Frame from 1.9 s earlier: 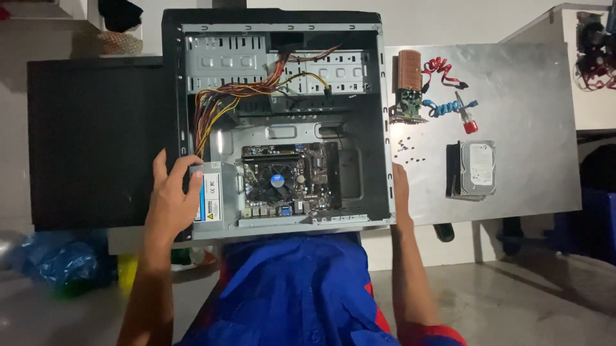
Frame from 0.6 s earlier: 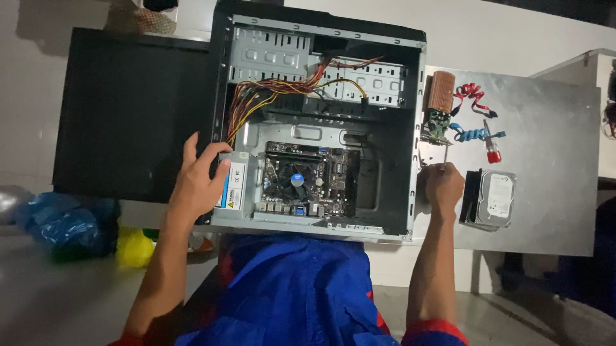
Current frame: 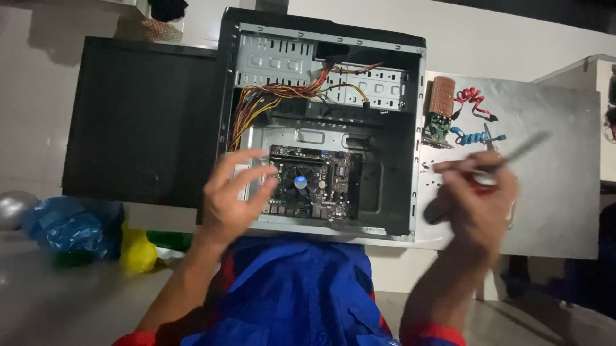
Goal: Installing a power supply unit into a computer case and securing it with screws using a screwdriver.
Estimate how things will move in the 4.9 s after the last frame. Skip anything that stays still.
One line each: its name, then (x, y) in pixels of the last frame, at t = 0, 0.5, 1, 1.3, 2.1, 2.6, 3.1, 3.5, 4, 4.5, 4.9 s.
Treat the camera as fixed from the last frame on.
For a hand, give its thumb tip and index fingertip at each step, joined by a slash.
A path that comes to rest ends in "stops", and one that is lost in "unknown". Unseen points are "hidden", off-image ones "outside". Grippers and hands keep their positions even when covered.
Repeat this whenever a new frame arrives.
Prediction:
red and white handled screwdriver: (484, 177) (369, 184) (330, 204) (310, 194) (302, 200) (303, 212) (303, 218) (317, 219) (321, 213) (317, 217) (287, 240)
small metal screw: hidden hidden (285, 159) (293, 159) (287, 175) (288, 173) (291, 174) hidden hidden hidden hidden
left hand: (273, 180)/(273, 171) (329, 200)/(333, 188) (288, 166)/(291, 154) (293, 160)/(295, 150) (289, 174)/(290, 165) (289, 175)/(295, 166) (277, 177)/(289, 168) (287, 237)/(272, 225) (284, 235)/(272, 227) (282, 236)/(274, 224) (186, 199)/(198, 203)
right hand: (443, 171)/(458, 165) (335, 190)/(352, 183) (321, 194)/(306, 194) (302, 195)/(294, 203) (294, 202)/(305, 197) (290, 208)/(298, 202) (287, 206)/(294, 201) (309, 201)/(316, 198) (318, 194)/(323, 194) (312, 200)/(317, 198) (274, 239)/(281, 233)

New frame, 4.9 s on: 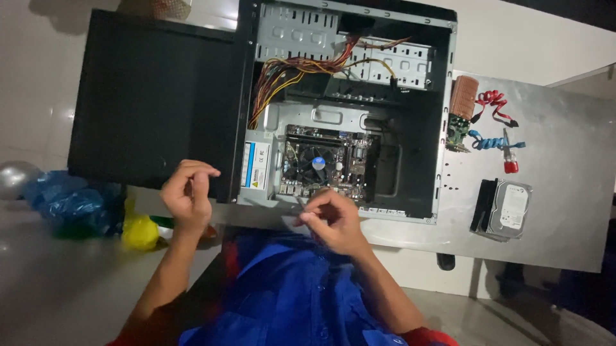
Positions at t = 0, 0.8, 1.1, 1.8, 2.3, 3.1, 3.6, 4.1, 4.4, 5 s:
red and white handled screwdriver: (310, 217) (259, 237) (259, 240) (262, 238) (261, 240) (258, 251) stops
left hand: (208, 172)/(219, 177) (243, 225)/(239, 224) (256, 158)/(260, 137) (276, 149)/(266, 134) (275, 149)/(265, 135) (275, 148)/(265, 134) stops
right hand: (297, 216)/(304, 210) (254, 234)/(257, 231) (252, 236)/(255, 235) (260, 230)/(263, 228) (259, 230)/(262, 228) (255, 234)/(254, 236) (256, 229)/(257, 237) (257, 227)/(255, 233) (258, 225)/(254, 230) (257, 224)/(259, 228)

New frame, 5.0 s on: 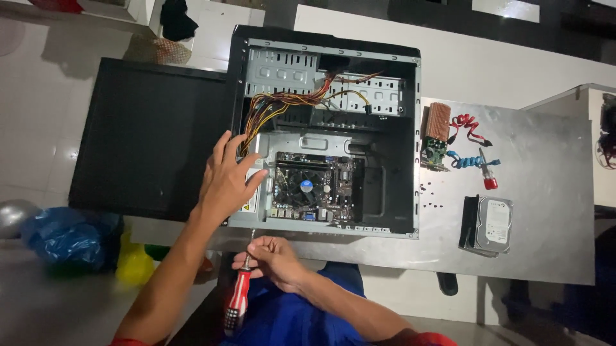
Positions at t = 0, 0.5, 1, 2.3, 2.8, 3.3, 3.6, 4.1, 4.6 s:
right hand: (247, 246)/(250, 250) (244, 244)/(249, 247) (246, 242)/(245, 244) (247, 238)/(248, 237) (251, 235)/(246, 239) (247, 242)/(252, 243) (249, 241)/(245, 242) (247, 242)/(250, 243) (251, 238)/(245, 239)

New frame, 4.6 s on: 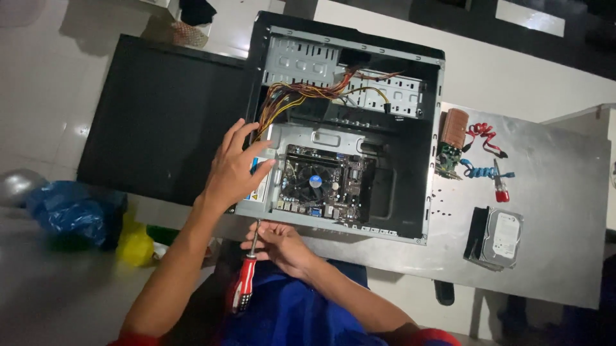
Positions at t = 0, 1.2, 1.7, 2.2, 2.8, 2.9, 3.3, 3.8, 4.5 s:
left hand: (271, 160)/(269, 144) (247, 270)/(256, 272) (242, 266)/(255, 278) (239, 270)/(256, 277) (248, 272)/(260, 272) (238, 271)/(255, 270) (247, 269)/(255, 264) (239, 269)/(258, 275) (241, 267)/(264, 273)
right hand: (257, 229)/(251, 229) (268, 162)/(272, 151) stops

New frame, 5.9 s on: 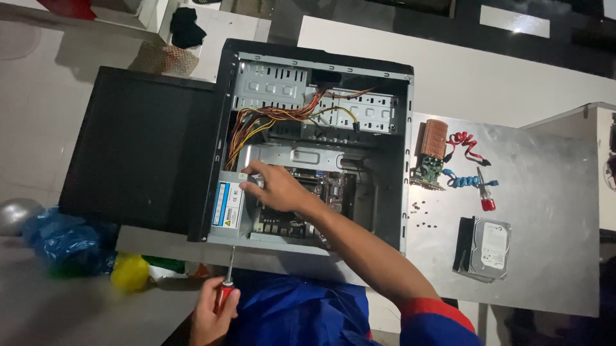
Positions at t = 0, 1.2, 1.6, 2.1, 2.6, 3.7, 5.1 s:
red and white handled screwdriver: (227, 285) (226, 289) (226, 291) (231, 293) (237, 286) (252, 208) (268, 200)
left hand: (232, 292)/(230, 280) (230, 275)/(231, 248) (230, 278)/(231, 249) (234, 281)/(233, 249) (244, 277)/(242, 246) (251, 190)/(264, 204) (264, 182)/(279, 188)
right hand: (242, 186)/(242, 176) (242, 181)/(241, 177) (237, 193)/(240, 180) (237, 193)/(242, 179) (238, 192)/(242, 180) (453, 190)/(459, 189) (419, 206)/(424, 205)

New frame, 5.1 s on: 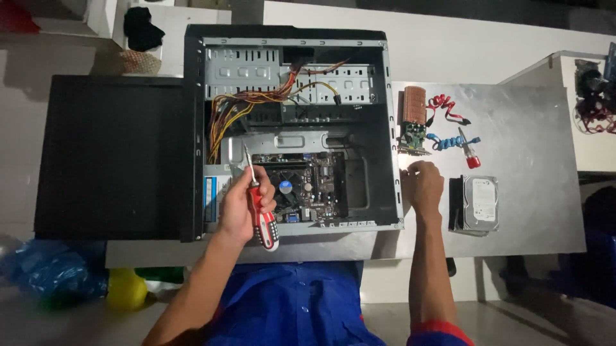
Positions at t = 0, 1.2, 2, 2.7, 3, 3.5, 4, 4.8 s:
red and white handled screwdriver: (255, 187) (284, 228) (242, 245) (195, 296) (200, 293) stops
small metal screw: hidden (303, 188) (254, 195) (200, 256) (202, 254) (199, 249) stops
left hand: (248, 169)/(265, 173) (295, 215)/(302, 197) (252, 226)/(252, 206) (199, 284)/(202, 262) (200, 278)/(199, 262) (197, 270)/(196, 255) (197, 272)/(195, 255) (199, 274)/(192, 249)
right hand: (406, 173)/(409, 171) (307, 185)/(305, 182) (254, 203)/(251, 191) (226, 200)/(226, 184) (215, 190)/(216, 164) (216, 185)/(212, 167) stops

